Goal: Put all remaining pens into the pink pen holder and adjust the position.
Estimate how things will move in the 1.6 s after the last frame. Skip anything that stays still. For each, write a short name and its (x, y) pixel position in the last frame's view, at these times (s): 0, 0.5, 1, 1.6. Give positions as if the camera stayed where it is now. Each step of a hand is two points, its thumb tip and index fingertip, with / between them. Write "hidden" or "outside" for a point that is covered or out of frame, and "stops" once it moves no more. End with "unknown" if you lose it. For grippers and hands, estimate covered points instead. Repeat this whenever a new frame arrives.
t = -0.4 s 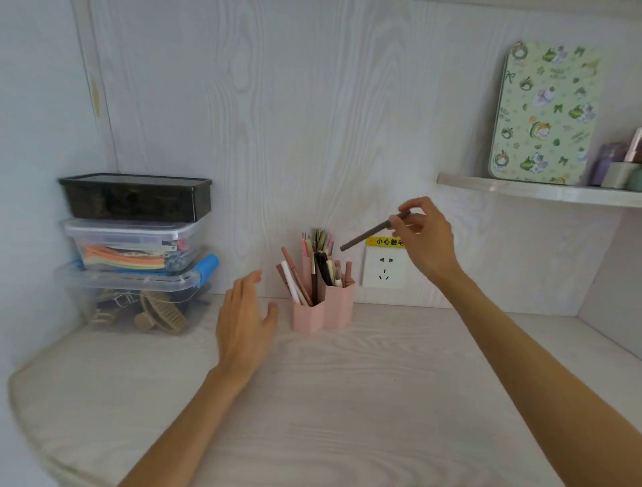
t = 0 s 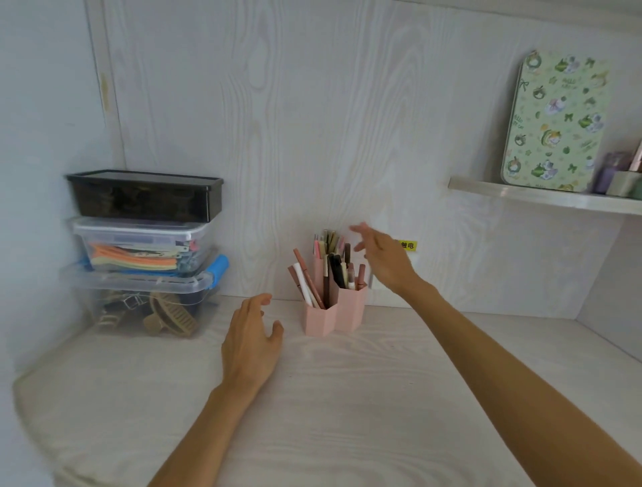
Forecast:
pink pen holder: (335, 307) (339, 310) (491, 333) (580, 334)
left hand: (278, 319)/(269, 292) (332, 323)/(313, 303) (480, 343)/(459, 311) (560, 333)/(540, 307)
right hand: (364, 222)/(347, 232) (345, 300)/(358, 279) (507, 323)/(522, 305) (596, 326)/(628, 312)

